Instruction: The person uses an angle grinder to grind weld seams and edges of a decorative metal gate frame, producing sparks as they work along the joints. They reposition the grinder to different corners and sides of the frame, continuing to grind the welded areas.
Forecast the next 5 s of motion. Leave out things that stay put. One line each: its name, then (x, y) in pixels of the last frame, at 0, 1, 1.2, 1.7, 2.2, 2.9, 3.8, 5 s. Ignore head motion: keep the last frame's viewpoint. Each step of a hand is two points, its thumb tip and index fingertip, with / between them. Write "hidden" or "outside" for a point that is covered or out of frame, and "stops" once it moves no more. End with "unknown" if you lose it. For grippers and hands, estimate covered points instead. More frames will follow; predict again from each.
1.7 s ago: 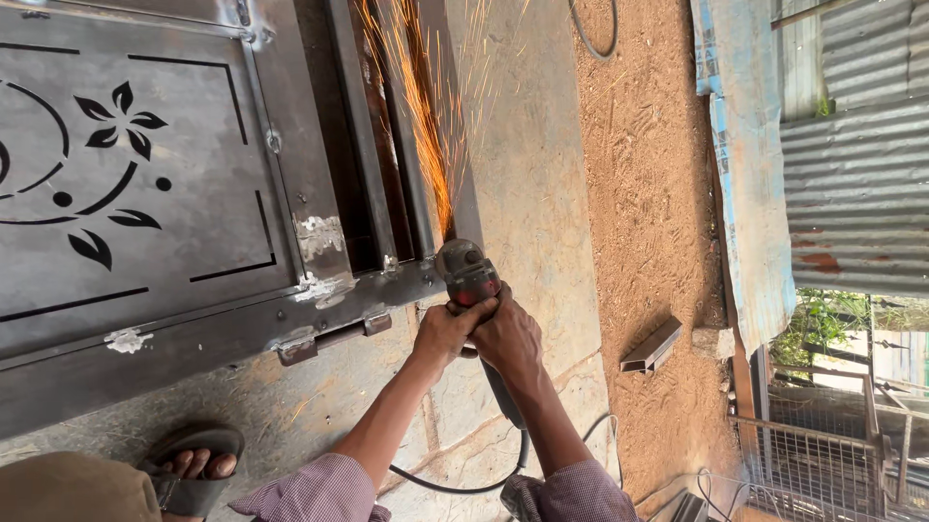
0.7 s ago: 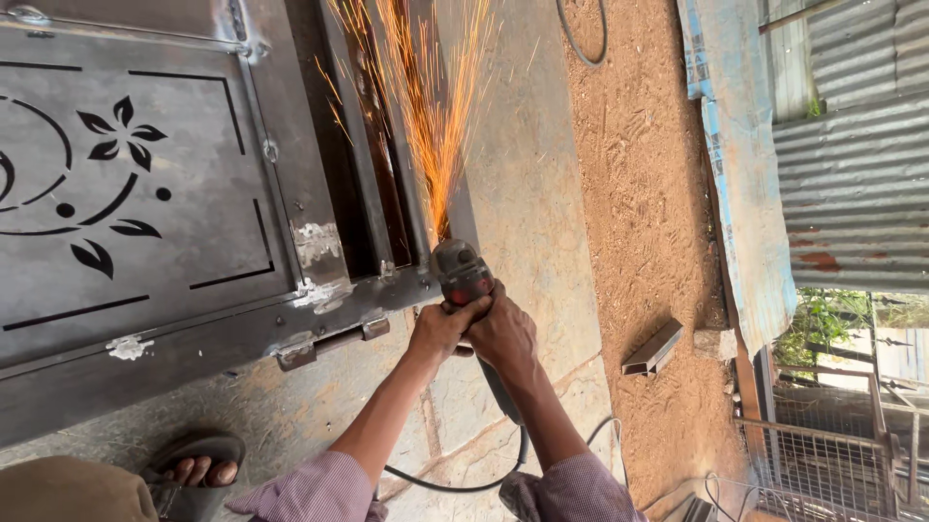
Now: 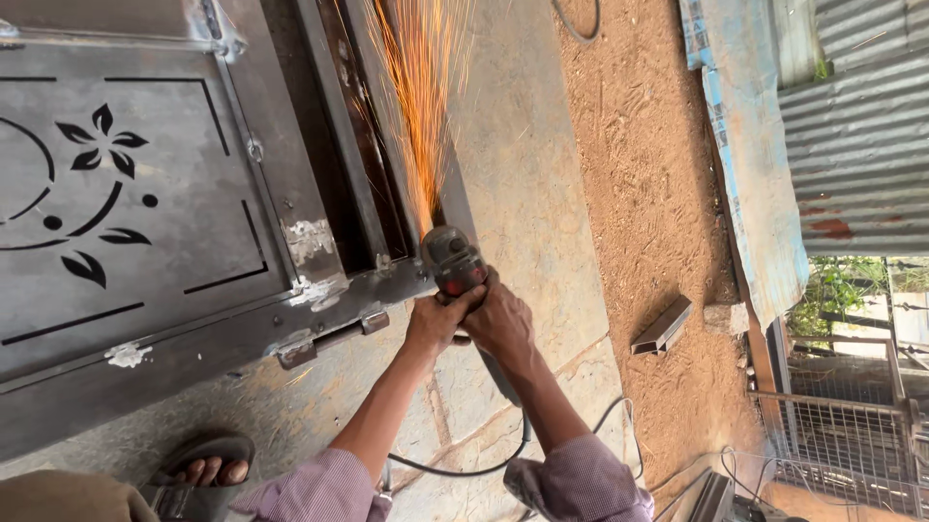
angle grinder: (462, 281) (465, 283) (463, 286) (473, 283) (465, 285) (468, 296) (469, 291) (468, 303)
left hand: (488, 286)/(477, 279) (488, 294)/(473, 281) (488, 297)/(476, 281) (495, 297)/(484, 304) (490, 294)/(477, 286) (491, 305)/(478, 308) (492, 299)/(482, 309) (497, 312)/(483, 314)
right hand: (453, 303)/(486, 263) (453, 303)/(484, 265) (455, 307)/(484, 261) (462, 309)/(492, 275) (462, 311)/(486, 261) (468, 321)/(487, 273) (454, 317)/(487, 280) (457, 329)/(496, 278)

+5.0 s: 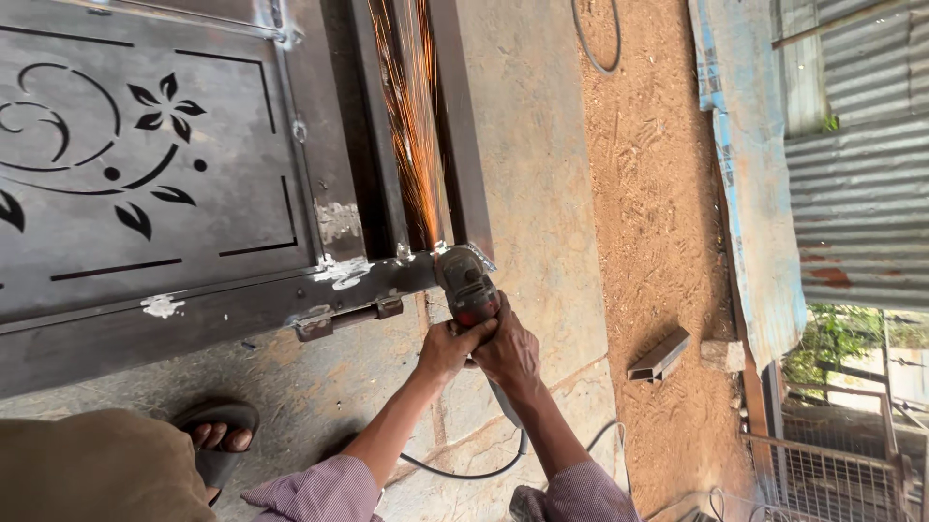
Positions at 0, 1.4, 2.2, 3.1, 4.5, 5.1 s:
angle grinder: (475, 306) (530, 364) (504, 360) (504, 348) (507, 350) (495, 337)
left hand: (503, 315)/(488, 318) (516, 328)/(534, 372) (525, 350)/(511, 374) (524, 336)/(517, 372) (524, 339)/(518, 372) (512, 328)/(509, 360)
right hand: (461, 331)/(503, 285) (525, 355)/(547, 366) (500, 367)/(511, 350) (510, 355)/(519, 329) (508, 360)/(522, 329) (499, 349)/(512, 310)

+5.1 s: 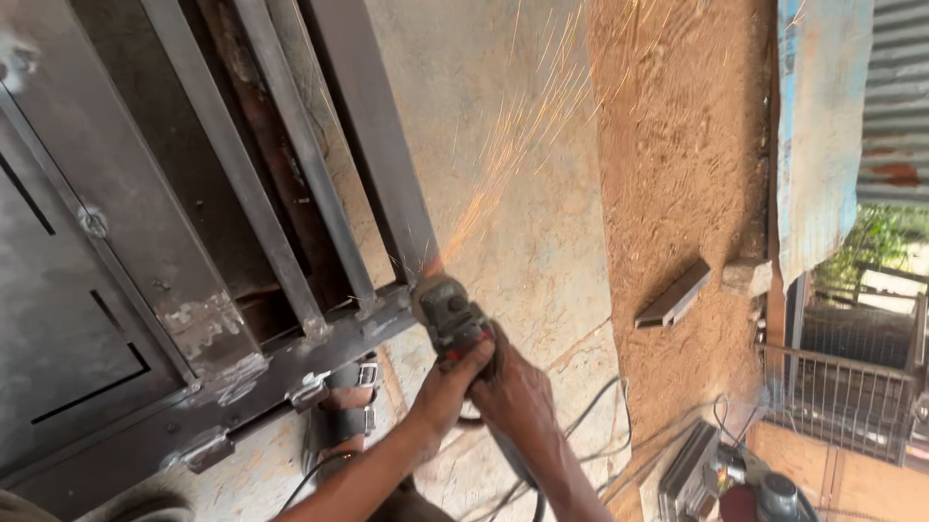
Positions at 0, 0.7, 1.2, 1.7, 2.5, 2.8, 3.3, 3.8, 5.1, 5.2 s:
angle grinder: (470, 349) (478, 360) (473, 347) (476, 360) (495, 359) (474, 357) (481, 365) (490, 361) (491, 352) (501, 356)
left hand: (486, 347)/(492, 361) (497, 356)/(495, 364) (490, 345)/(493, 351) (493, 356)/(495, 367) (514, 357)/(511, 365) (491, 360)/(491, 367) (500, 362)/(496, 374) (508, 360)/(505, 376) (507, 351)/(505, 358) (520, 353)/(516, 363)
right hand: (474, 370)/(490, 316) (484, 375)/(501, 330) (485, 363)/(493, 310) (479, 373)/(493, 329) (493, 374)/(512, 329) (480, 377)/(491, 329) (481, 385)/(497, 348) (489, 375)/(507, 329) (492, 370)/(510, 325) (505, 375)/(520, 331)

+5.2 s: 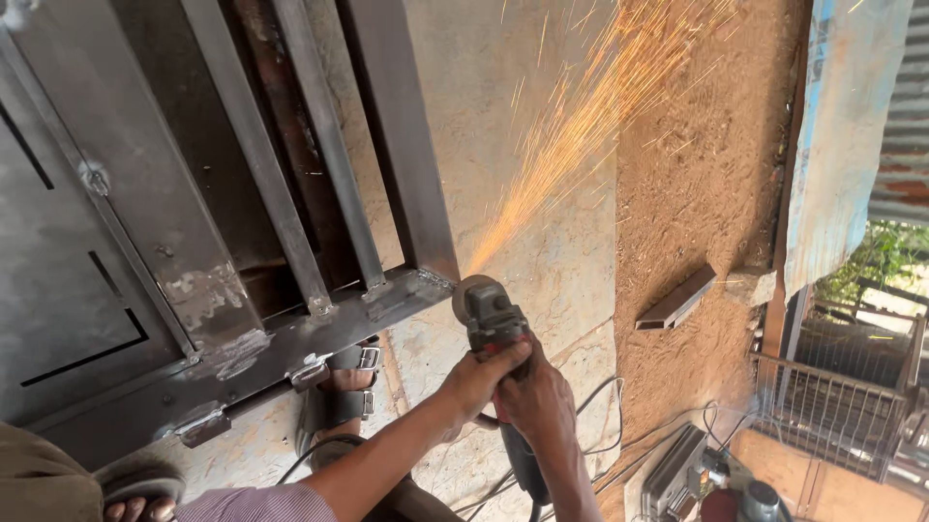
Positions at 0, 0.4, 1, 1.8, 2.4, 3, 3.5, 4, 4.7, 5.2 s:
angle grinder: (502, 348) (494, 348) (485, 345) (483, 347) (485, 349) (473, 340) (476, 343) (487, 356) (497, 371) (479, 343)
left hand: (522, 347)/(516, 356) (514, 350)/(511, 361) (507, 346)/(502, 349) (502, 348)/(503, 361) (507, 348)/(501, 353) (491, 341)/(495, 354) (497, 342)/(497, 351) (509, 359)/(501, 368) (520, 369)/(498, 366) (497, 350)/(490, 352)
right hand: (505, 367)/(524, 324) (499, 372)/(516, 326) (487, 361)/(508, 318) (477, 364)/(500, 322) (488, 362)/(508, 319) (480, 364)/(493, 320) (485, 367)/(500, 327) (494, 377)/(510, 340) (497, 383)/(515, 346) (484, 368)/(500, 329)

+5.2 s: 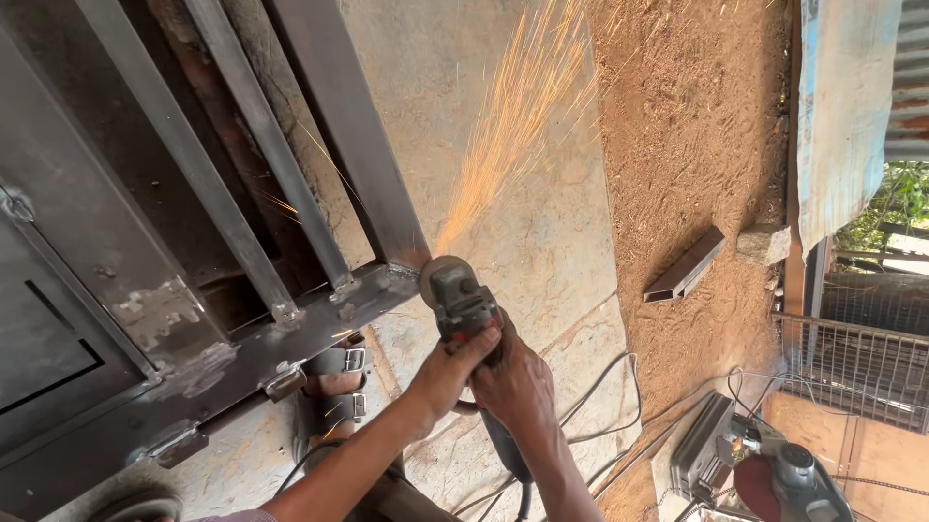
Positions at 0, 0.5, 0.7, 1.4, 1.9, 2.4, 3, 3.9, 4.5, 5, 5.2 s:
left hand: (490, 337)/(488, 340) (493, 329)/(499, 344) (493, 324)/(499, 335) (499, 320)/(506, 337) (489, 319)/(499, 328) (490, 317)/(500, 325) (488, 322)/(502, 325) (487, 321)/(497, 327) (482, 319)/(497, 333) (489, 316)/(500, 332) (480, 315)/(493, 325)
right hand: (480, 357)/(494, 315) (484, 350)/(494, 310) (481, 343)/(495, 294) (486, 342)/(497, 295) (477, 339)/(493, 288) (486, 340)/(494, 289) (485, 344)/(493, 305) (481, 339)/(488, 293) (467, 342)/(480, 291) (475, 336)/(492, 288) (471, 338)/(484, 287)

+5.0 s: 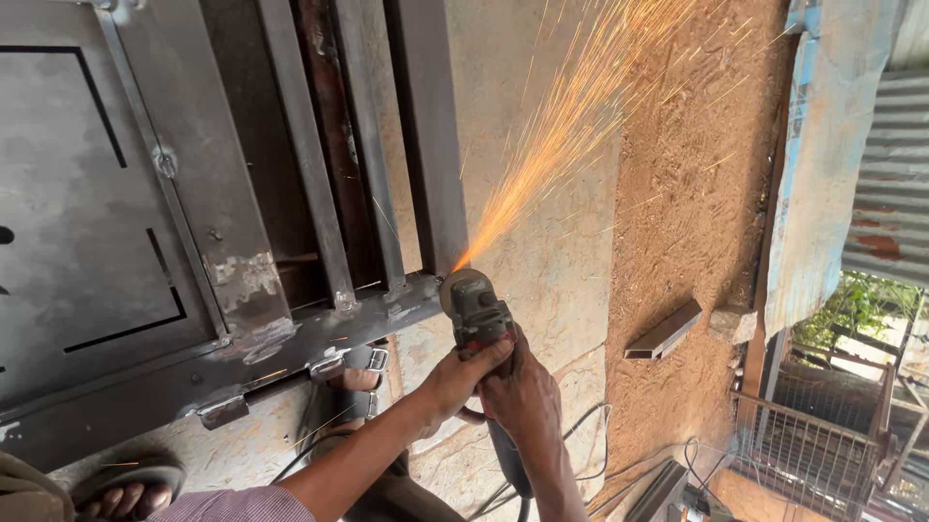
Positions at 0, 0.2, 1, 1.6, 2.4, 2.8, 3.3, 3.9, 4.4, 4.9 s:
angle grinder: (486, 344) (477, 340) (479, 340) (478, 349) (484, 357) (489, 360) (490, 361) (501, 368) (485, 380) (464, 353)
left hand: (503, 342)/(502, 361) (495, 340)/(497, 353) (496, 343)/(497, 353) (494, 352)/(496, 354) (500, 361)/(495, 369) (505, 365)/(503, 370) (509, 363)/(505, 370) (519, 370)/(509, 377) (506, 385)/(493, 393) (485, 367)/(479, 375)
right hand: (484, 360)/(504, 317) (480, 361)/(498, 315) (484, 365)/(501, 318) (485, 372)/(499, 327) (492, 385)/(507, 336) (495, 385)/(511, 337) (494, 388)/(515, 343) (498, 390)/(525, 346) (480, 400)/(509, 357) (465, 373)/(492, 333)

